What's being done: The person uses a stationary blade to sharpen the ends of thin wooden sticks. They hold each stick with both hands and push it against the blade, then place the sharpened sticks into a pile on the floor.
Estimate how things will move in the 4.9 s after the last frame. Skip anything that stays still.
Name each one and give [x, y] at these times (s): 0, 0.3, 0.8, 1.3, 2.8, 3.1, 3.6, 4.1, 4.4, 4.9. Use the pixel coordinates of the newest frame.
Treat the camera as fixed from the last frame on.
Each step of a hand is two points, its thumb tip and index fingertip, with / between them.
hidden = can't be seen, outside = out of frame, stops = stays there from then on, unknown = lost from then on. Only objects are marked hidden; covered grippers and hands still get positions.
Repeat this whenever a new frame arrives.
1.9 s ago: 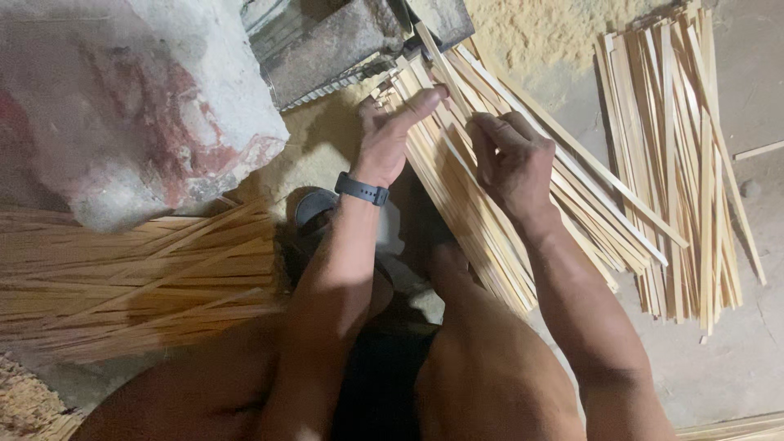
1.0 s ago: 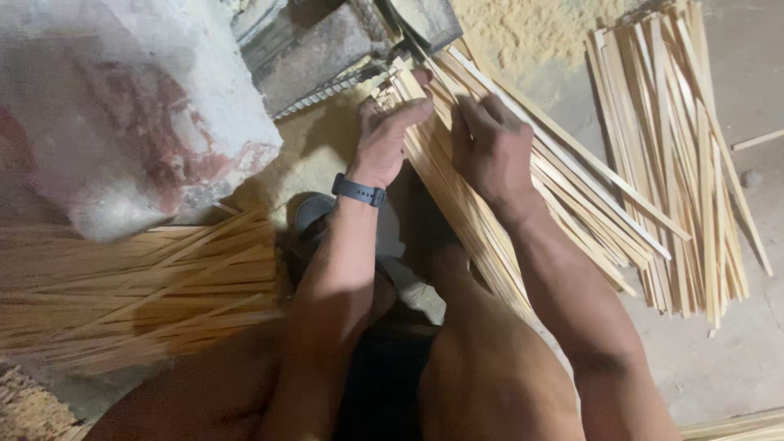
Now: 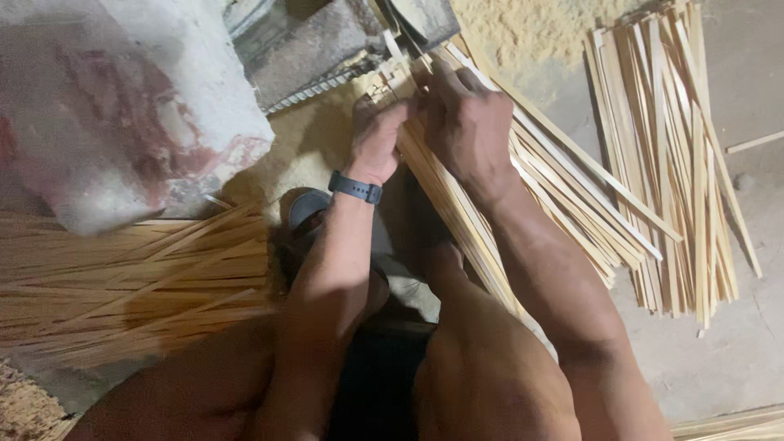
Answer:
left hand: [412, 102]/[417, 88] [420, 107]/[416, 99] [411, 104]/[408, 92] [407, 100]/[414, 91] [404, 123]/[373, 100] [430, 103]/[387, 92] [410, 103]/[401, 91] [438, 102]/[435, 88] [419, 107]/[396, 82] [417, 99]/[426, 84]
right hand: [430, 93]/[428, 74] [488, 127]/[480, 104] [476, 131]/[473, 117] [458, 105]/[451, 88] [432, 87]/[435, 77] [476, 136]/[476, 117] [438, 78]/[435, 67] [470, 109]/[468, 115] [439, 74]/[448, 92] [474, 127]/[468, 119]

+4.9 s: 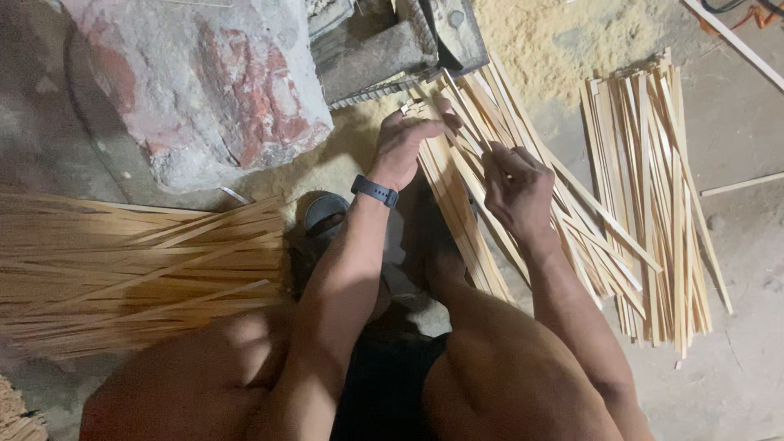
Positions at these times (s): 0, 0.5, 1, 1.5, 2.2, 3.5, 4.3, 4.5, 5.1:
left hand: [439, 124]/[446, 113] [433, 136]/[417, 116] [452, 136]/[440, 121] [436, 122]/[442, 116] [435, 140]/[427, 124] [447, 120]/[441, 107] [439, 126]/[429, 110] [435, 128]/[424, 114] [443, 125]/[445, 107]
right hand: [488, 153]/[482, 146] [469, 114]/[467, 115] [471, 163]/[472, 151] [456, 101]/[455, 101] [464, 109]/[467, 117] [487, 157]/[488, 140] [481, 125]/[477, 130] [463, 116]/[464, 120] [479, 147]/[479, 153]

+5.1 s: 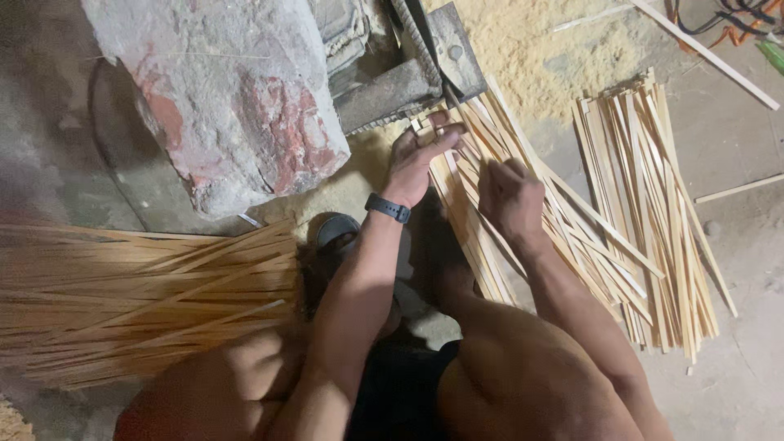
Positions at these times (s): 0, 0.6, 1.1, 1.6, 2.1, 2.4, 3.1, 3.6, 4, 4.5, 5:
left hand: [446, 145]/[447, 128] [460, 144]/[447, 133] [440, 155]/[438, 137] [447, 149]/[439, 130] [448, 142]/[445, 126] [448, 152]/[450, 128] [450, 151]/[449, 135] [453, 143]/[452, 133] [450, 170]/[458, 148] [455, 156]/[450, 141] [442, 147]/[446, 137]
right hand: [481, 164]/[482, 170] [483, 183]/[487, 174] [471, 137]/[467, 136] [485, 167]/[482, 161] [489, 173]/[494, 157] [477, 157]/[475, 153] [480, 166]/[477, 163] [492, 178]/[496, 167] [469, 133]/[471, 138] [476, 180]/[476, 171] [465, 128]/[465, 125]

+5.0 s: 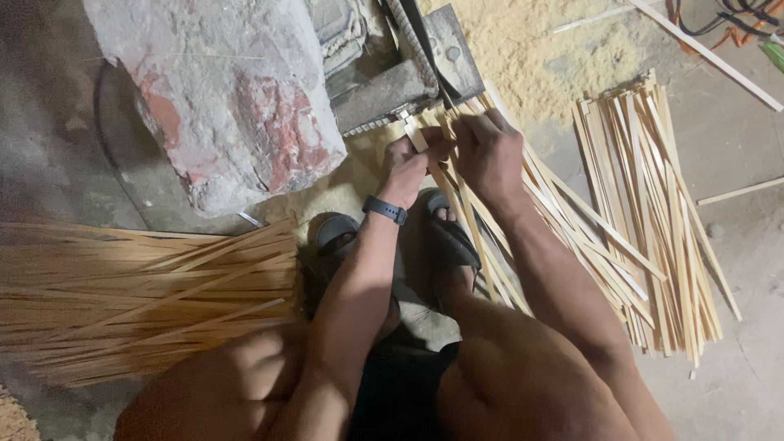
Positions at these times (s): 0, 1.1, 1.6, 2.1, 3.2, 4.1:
bundle of thin wooden sticks: [453, 202] [467, 206] [464, 203] [472, 205] hidden hidden
bundle of thin wooden sticks: [652, 214] [652, 214] [652, 214] [652, 214] [652, 214] [671, 219]
left hand: [442, 147]/[446, 137] [462, 154]/[459, 147] [450, 148]/[451, 139] [447, 141]/[459, 134] [440, 154]/[438, 164] [486, 202]/[481, 200]
right hand: [464, 127]/[463, 125] [483, 179]/[482, 171] [476, 150]/[474, 144] [466, 141]/[466, 146] [513, 203]/[538, 171] [673, 224]/[698, 218]

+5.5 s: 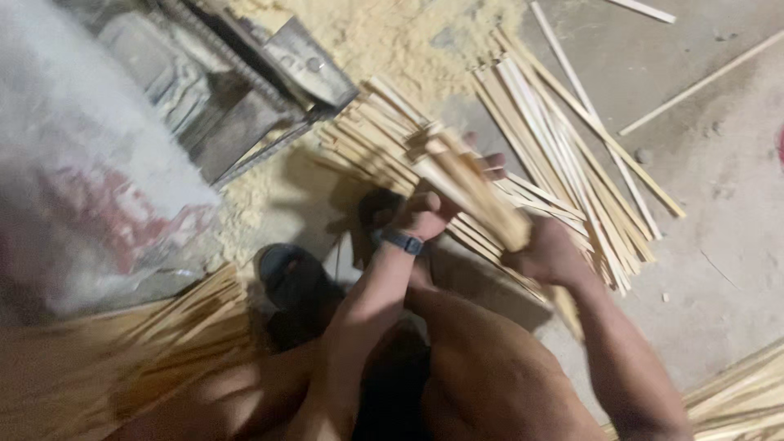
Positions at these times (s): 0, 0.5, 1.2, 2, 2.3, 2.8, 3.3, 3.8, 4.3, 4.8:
bundle of thin wooden sticks: [490, 208] [398, 208] [387, 201] [397, 203] [395, 201] [395, 201] [395, 199] [392, 208] [375, 217] [390, 202]
left hand: [437, 185]/[462, 143] [376, 167]/[377, 160] [353, 149]/[366, 136] [357, 142]/[365, 134] [362, 141]/[371, 131] [361, 144]/[373, 139] [358, 138]/[371, 129] [356, 161]/[359, 150] [333, 181]/[332, 163] [351, 146]/[363, 138]
right hand: [509, 256]/[514, 226] [418, 191]/[416, 184] [355, 137]/[361, 133] [364, 131]/[362, 124] [389, 151]/[384, 140] [404, 150]/[401, 148] [371, 139]/[374, 135] [391, 165]/[399, 146] [396, 158]/[399, 157] [394, 143]/[391, 142]

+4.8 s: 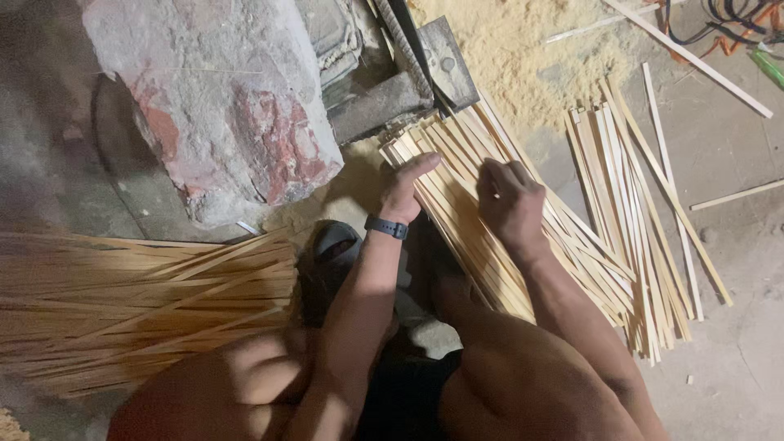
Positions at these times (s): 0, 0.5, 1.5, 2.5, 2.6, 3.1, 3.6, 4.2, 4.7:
left hand: [433, 158]/[442, 153] [447, 157]/[453, 148] [441, 155]/[451, 148] [445, 153]/[452, 146] [442, 152]/[449, 143] [454, 159]/[455, 159] [436, 165]/[442, 158] [437, 172]/[444, 162] [441, 159]/[452, 153]
right hand: [484, 166]/[481, 165] [485, 178]/[482, 170] [458, 148]/[460, 142] [478, 159]/[476, 161] [464, 144]/[464, 145] [480, 192]/[478, 182] [472, 141]/[472, 140] [488, 184]/[492, 184] [480, 159]/[474, 156]

